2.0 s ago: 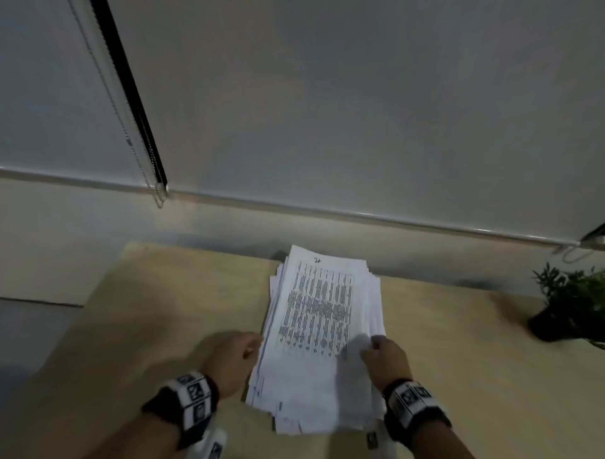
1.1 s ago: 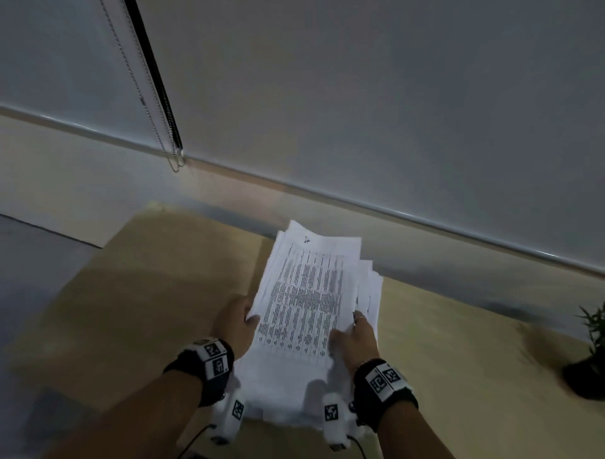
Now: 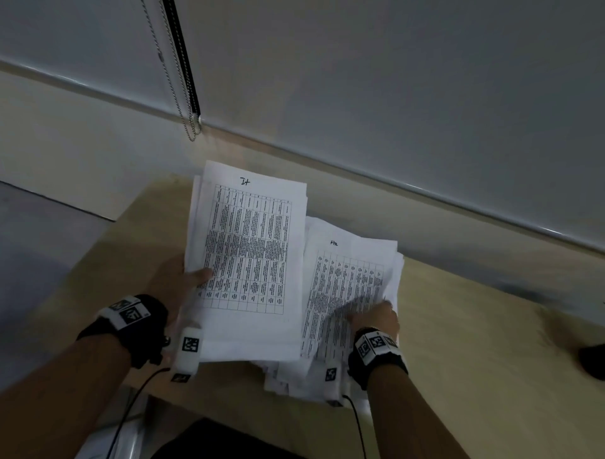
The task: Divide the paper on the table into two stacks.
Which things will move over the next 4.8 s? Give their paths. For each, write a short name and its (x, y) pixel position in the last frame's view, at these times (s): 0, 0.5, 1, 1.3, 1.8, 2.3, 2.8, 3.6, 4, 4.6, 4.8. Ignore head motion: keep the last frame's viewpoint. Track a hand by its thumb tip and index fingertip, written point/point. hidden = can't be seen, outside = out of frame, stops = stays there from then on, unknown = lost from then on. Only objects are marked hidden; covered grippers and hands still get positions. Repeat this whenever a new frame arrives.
stack of printed paper: (246, 263) (244, 275) (252, 307) (282, 304) (248, 280) (245, 280) (240, 276) (282, 304) (276, 256) (274, 231) (251, 218)
second stack of printed paper: (342, 310) (354, 297) (329, 277) (344, 308) (344, 308) (326, 310) (324, 304) (299, 338) stops
left hand: (213, 271)/(213, 263) (213, 280)/(213, 273) (245, 285)/(238, 274) (256, 286)/(245, 277) (212, 279)/(213, 266) (210, 282)/(211, 267) (204, 279)/(206, 265) (244, 268)/(238, 270) (234, 264)/(232, 244) (238, 249)/(235, 255) (218, 237)/(212, 248)
right hand: (351, 315)/(378, 309) (380, 297)/(387, 299) (360, 268)/(375, 263) (319, 296)/(328, 284) (345, 317)/(391, 298) (341, 314)/(362, 305) (335, 305)/(347, 302) (315, 293)/(341, 270) (305, 261)/(335, 248) (330, 284)/(361, 269) (335, 301)/(372, 291)

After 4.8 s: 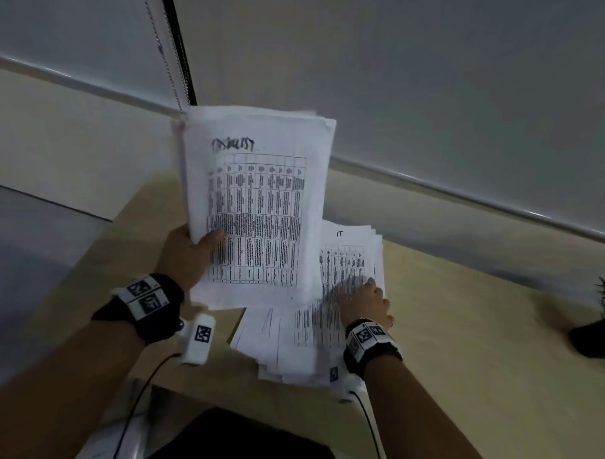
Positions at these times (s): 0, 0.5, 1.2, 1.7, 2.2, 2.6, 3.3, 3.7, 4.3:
stack of printed paper: (255, 210) (230, 229) (232, 253) (259, 288) (283, 289) (279, 283) (236, 254) (269, 290) (273, 295)
second stack of printed paper: (326, 305) (315, 297) (338, 293) (387, 219) (354, 282) (354, 282) (330, 291) (408, 179) (348, 281)
left hand: (224, 229)/(217, 240) (203, 246)/(204, 249) (206, 263)/(205, 264) (237, 280)/(227, 282) (229, 253)/(218, 258) (242, 282)/(228, 256) (197, 265)/(191, 248) (231, 294)/(229, 270) (246, 284)/(240, 269)
right hand: (339, 291)/(374, 280) (312, 299)/(357, 294) (364, 286)/(371, 284) (434, 210)/(442, 215) (332, 281)/(346, 258) (327, 287)/(342, 282) (343, 291)/(348, 289) (428, 198)/(440, 199) (311, 286)/(321, 271)

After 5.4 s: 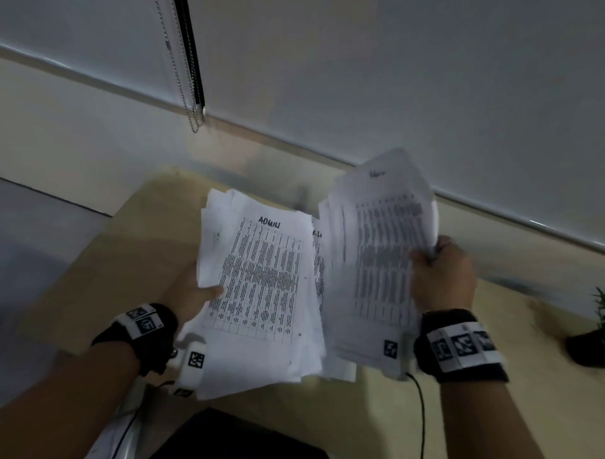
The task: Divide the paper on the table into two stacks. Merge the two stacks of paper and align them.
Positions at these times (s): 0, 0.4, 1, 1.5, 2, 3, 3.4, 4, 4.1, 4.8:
stack of printed paper: (260, 293) (246, 318) (268, 269) (283, 186) (288, 225) (224, 240) (263, 312) (287, 294) (285, 294) (302, 211)
second stack of printed paper: (378, 260) (334, 252) (302, 322) (302, 322) (302, 322) (339, 283) (357, 242) hidden hidden hidden
left hand: (225, 290)/(224, 265) (245, 276)/(241, 268) (226, 268)/(222, 241) (231, 221)/(220, 191) (251, 241)/(242, 231) (196, 242)/(190, 231) (259, 289)/(239, 284) (255, 274)/(234, 267) (251, 273)/(232, 267) (257, 224)/(244, 186)
right hand: (418, 252)/(421, 254) (374, 244)/(381, 241) (307, 272)/(345, 253) (323, 224)/(334, 210) (307, 259)/(332, 245) (349, 289)/(363, 286) (368, 256)/(387, 251) (317, 292)/(340, 273) (313, 297)/(333, 277) (341, 239)/(348, 233)

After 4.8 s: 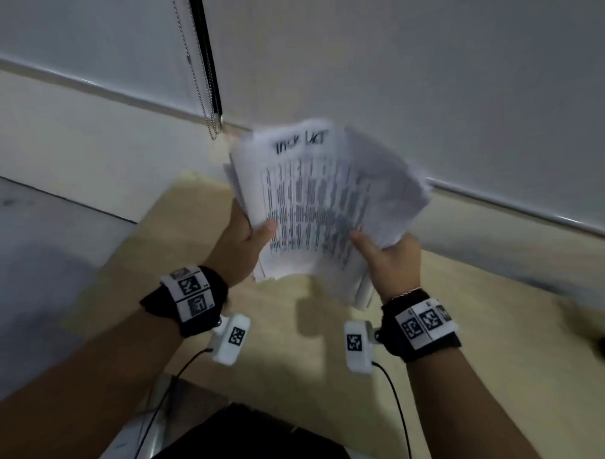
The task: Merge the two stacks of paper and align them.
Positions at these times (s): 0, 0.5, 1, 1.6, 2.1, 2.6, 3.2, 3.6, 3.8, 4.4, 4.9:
stack of printed paper: (317, 208) (324, 223) (325, 220) (327, 221) (327, 221) (322, 232) (325, 228) (324, 228) (321, 238) stops
left hand: (274, 221)/(261, 186) (277, 216)/(267, 193) (274, 158)/(273, 149) (265, 152)/(270, 152) (297, 178)/(273, 143) (293, 205)/(276, 194) (272, 165)/(266, 160) (295, 186)/(280, 176) (294, 224)/(285, 193) (272, 176)/(273, 177) (260, 168)/(269, 161)
right hand: (355, 234)/(362, 229) (362, 230)/(372, 219) (394, 182)/(395, 180) (401, 182)/(410, 171) (371, 199)/(409, 175) (373, 209)/(385, 203) (409, 189)/(407, 185) (375, 206)/(385, 203) (367, 226)/(386, 210) (404, 194)/(397, 192) (398, 187)/(399, 182)

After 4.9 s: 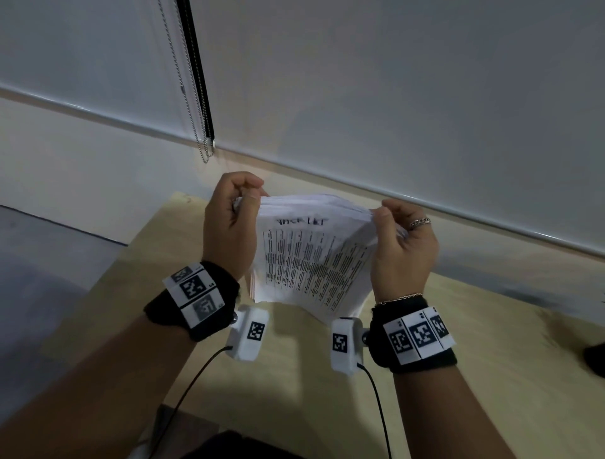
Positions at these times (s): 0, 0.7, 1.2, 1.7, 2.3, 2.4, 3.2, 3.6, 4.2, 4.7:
stack of printed paper: (312, 256) (306, 252) (302, 219) (313, 224) (308, 267) (307, 266) (305, 267) (304, 268) (297, 283) (312, 247)
left hand: (253, 193)/(261, 186) (265, 207)/(257, 202) (255, 187)/(250, 183) (235, 227)/(230, 229) (254, 260)/(247, 245) (251, 249)/(250, 241) (266, 249)/(267, 230) (266, 245)/(273, 230) (266, 246)/(271, 241) (293, 227)/(284, 220)
right hand: (384, 209)/(385, 204) (361, 234)/(364, 220) (356, 222)/(423, 195) (373, 259)/(380, 257) (372, 275)/(391, 261) (378, 268)/(387, 261) (371, 263)/(372, 259) (367, 264)/(366, 255) (354, 272)/(357, 254) (357, 218)/(402, 172)

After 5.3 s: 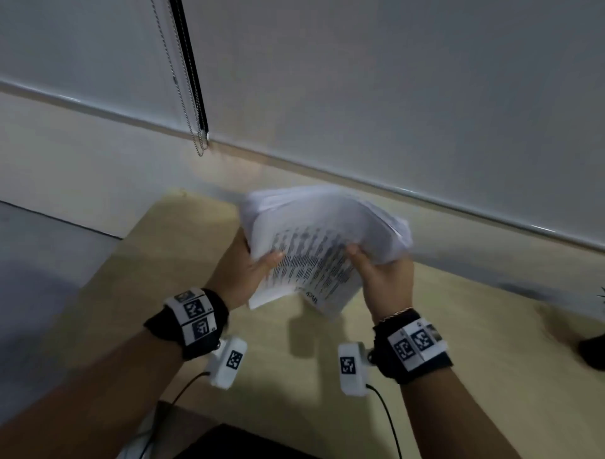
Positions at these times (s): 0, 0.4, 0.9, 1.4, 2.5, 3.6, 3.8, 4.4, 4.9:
stack of printed paper: (314, 248) (312, 246) (312, 242) (316, 249) (321, 247) (319, 248) (320, 250) (309, 231) (313, 231)
left hand: (282, 250)/(272, 220) (265, 206)/(249, 182) (254, 180)/(263, 166) (256, 182)/(264, 173) (282, 202)/(272, 190) (292, 215)/(278, 201) (293, 222)/(287, 210) (297, 204)/(284, 189) (248, 227)/(239, 219)
right hand: (350, 247)/(363, 235) (364, 217)/(384, 205) (385, 206)/(379, 203) (392, 211)/(400, 197) (383, 209)/(392, 205) (365, 222)/(380, 211) (363, 236)/(373, 229) (330, 213)/(339, 202) (377, 247)/(382, 244)

